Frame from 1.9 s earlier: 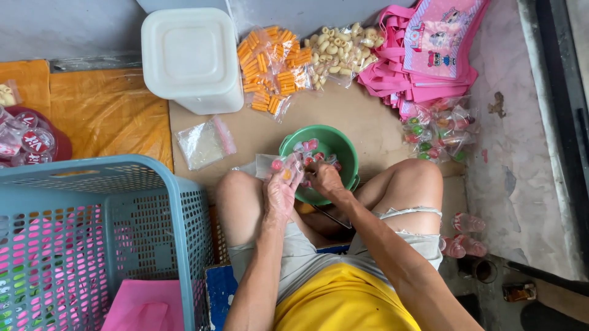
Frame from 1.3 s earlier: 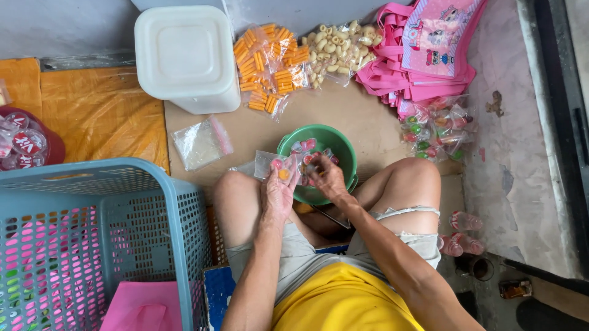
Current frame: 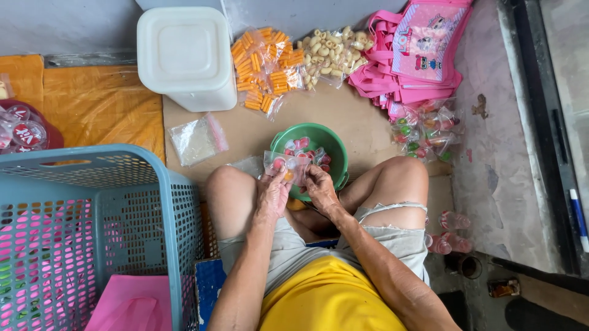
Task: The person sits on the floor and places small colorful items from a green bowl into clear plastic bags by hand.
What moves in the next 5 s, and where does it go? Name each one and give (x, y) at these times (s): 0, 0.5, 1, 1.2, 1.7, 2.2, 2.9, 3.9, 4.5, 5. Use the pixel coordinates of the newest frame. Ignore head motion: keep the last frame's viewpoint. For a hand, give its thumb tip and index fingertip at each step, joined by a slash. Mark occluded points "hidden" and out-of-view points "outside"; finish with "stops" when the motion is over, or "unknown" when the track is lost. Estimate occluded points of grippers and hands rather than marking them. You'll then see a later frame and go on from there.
clear plastic bag: (286, 167) (287, 173) (302, 181) (303, 182) (305, 184) (306, 185) (306, 184) (305, 182) (302, 182) (313, 188)
left hand: (285, 168)/(279, 163) (286, 169)/(279, 163) (298, 173)/(298, 175) (298, 173)/(299, 176) (298, 175)/(299, 178) (302, 175)/(303, 176) (306, 174)/(305, 175) (308, 175)/(296, 168) (294, 171)/(282, 168) (312, 176)/(310, 175)
right hand: (305, 178)/(298, 179) (308, 170)/(309, 171) (313, 172)/(320, 164) (316, 169)/(322, 163) (314, 170)/(321, 165) (312, 172)/(320, 165) (315, 172)/(324, 164) (313, 173)/(323, 167) (318, 171)/(330, 168) (326, 167)/(336, 165)

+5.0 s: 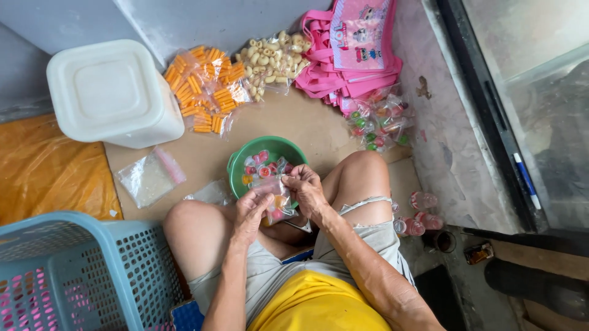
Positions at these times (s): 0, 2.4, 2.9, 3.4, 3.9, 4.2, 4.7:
clear plastic bag: (275, 200) (378, 117) stops
clear plastic bag: hidden hidden hidden (215, 195) (196, 169) (236, 189) (242, 204)
left hand: (269, 191)/(268, 189) (343, 281)/(346, 254) (201, 192)/(204, 190) (199, 187)/(203, 189) (197, 173)/(195, 171) (236, 193)/(231, 190) (239, 201)/(232, 200)
right hand: (282, 177)/(292, 173) (347, 163)/(359, 149) (342, 165)/(355, 152) (342, 167)/(355, 154) (322, 170)/(332, 155) (257, 199)/(260, 191) (258, 211)/(258, 202)

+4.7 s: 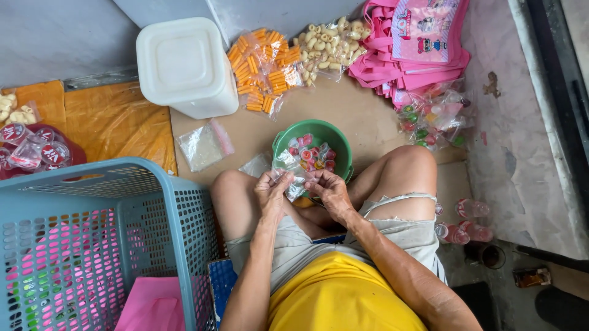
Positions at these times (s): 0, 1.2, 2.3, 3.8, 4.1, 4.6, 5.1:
clear plastic bag: (292, 176) (277, 168) (274, 165) (270, 163) stops
red mini jelly cup: hidden hidden (303, 158) (277, 159) (274, 158) stops
left hand: (289, 173)/(283, 171) (279, 160)/(281, 166) (287, 159)/(278, 159) (282, 163)/(278, 160) (278, 158)/(277, 155) stops
right hand: (306, 185)/(307, 177) (311, 164)/(306, 155) (303, 158)/(300, 155) (301, 164)/(294, 166) (303, 153)/(300, 150) (312, 166)/(311, 163) (301, 169)/(306, 166)

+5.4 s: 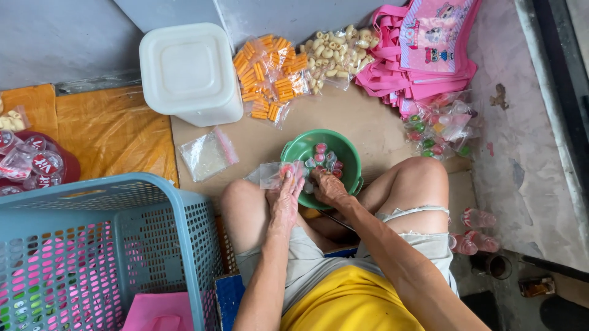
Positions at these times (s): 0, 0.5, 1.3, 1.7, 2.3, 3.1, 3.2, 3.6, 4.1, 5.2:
clear plastic bag: (281, 176) (282, 177) (295, 182) (299, 180) (321, 200) (315, 193) stops
red mini jelly cup: (286, 171) (287, 172) (301, 176) (297, 175) (317, 202) (310, 199) stops
orange mini jelly cup: hidden (314, 185) (319, 186) hidden hidden (325, 197) stops
left hand: (291, 169)/(291, 167) (292, 169)/(291, 167) (310, 184)/(300, 177) (306, 184)/(295, 174) (315, 185)/(314, 181) (314, 185)/(305, 179) stops
right hand: (312, 189)/(311, 178) (309, 187)/(311, 180) (317, 186)/(317, 179) (323, 182)/(317, 177) (327, 187)/(326, 183) (329, 179)/(335, 168) (329, 178)/(336, 168) (330, 177)/(336, 170) (323, 180)/(332, 172) (323, 182)/(334, 174)

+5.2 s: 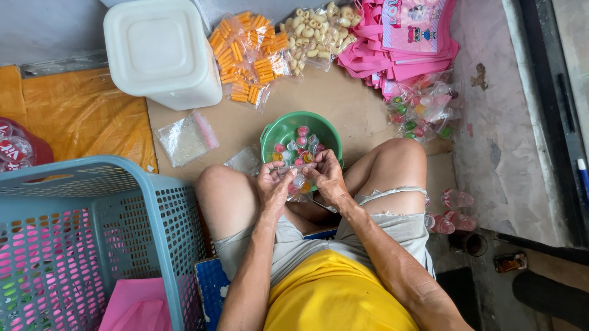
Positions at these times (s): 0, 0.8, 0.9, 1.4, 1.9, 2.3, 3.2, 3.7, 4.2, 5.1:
clear plastic bag: (296, 182) (296, 184) (301, 182) (299, 180) (300, 183) (445, 110) (438, 111) stops
clear plastic bag: hidden hidden hidden hidden hidden hidden (256, 173) (241, 153) (268, 157) (266, 161)
red mini jelly cup: (292, 188) (293, 185) (299, 184) (300, 184) (295, 186) (441, 112) hidden hidden hidden hidden
orange mini jelly cup: (305, 186) (308, 187) (313, 187) (354, 164) (397, 139) (434, 118) hidden hidden hidden hidden
left hand: (296, 171)/(283, 164) (287, 163)/(280, 162) (302, 170)/(294, 162) (294, 166)/(293, 167) (290, 162)/(292, 168) (291, 157)/(285, 154) (242, 164)/(244, 161) (227, 143)/(227, 140) (281, 164)/(262, 159) (278, 162)/(277, 166)
right hand: (305, 168)/(317, 159) (313, 164)/(324, 160) (317, 163)/(328, 160) (313, 165)/(317, 168) (302, 177)/(305, 167) (448, 120)/(465, 128) (409, 152)/(424, 144) (392, 148)/(410, 134) (290, 164)/(295, 155) (302, 185)/(304, 174)

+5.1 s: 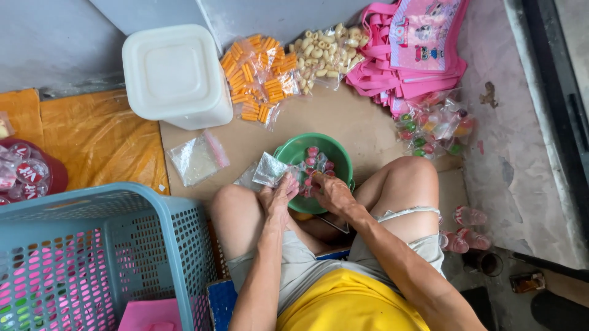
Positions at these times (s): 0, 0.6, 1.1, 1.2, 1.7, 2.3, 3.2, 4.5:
red mini jelly cup: (311, 181) (300, 176) (286, 168) (289, 173) (284, 171) (287, 175) (283, 168) (281, 170)
orange mini jelly cup: hidden hidden hidden hidden hidden (314, 179) (301, 180) hidden
left hand: (288, 172)/(287, 177) (303, 178)/(296, 172) (292, 171)/(288, 169) (296, 173)/(289, 168) (290, 171)/(282, 167) (283, 173)/(280, 169) (292, 173)/(284, 168) (285, 172)/(281, 168)
right hand: (311, 195)/(313, 184) (302, 182)/(303, 174) (299, 180)/(299, 174) (299, 179)/(299, 175) (319, 178)/(318, 174) (320, 178)/(317, 171) (296, 182)/(298, 179) (301, 181)/(302, 168)

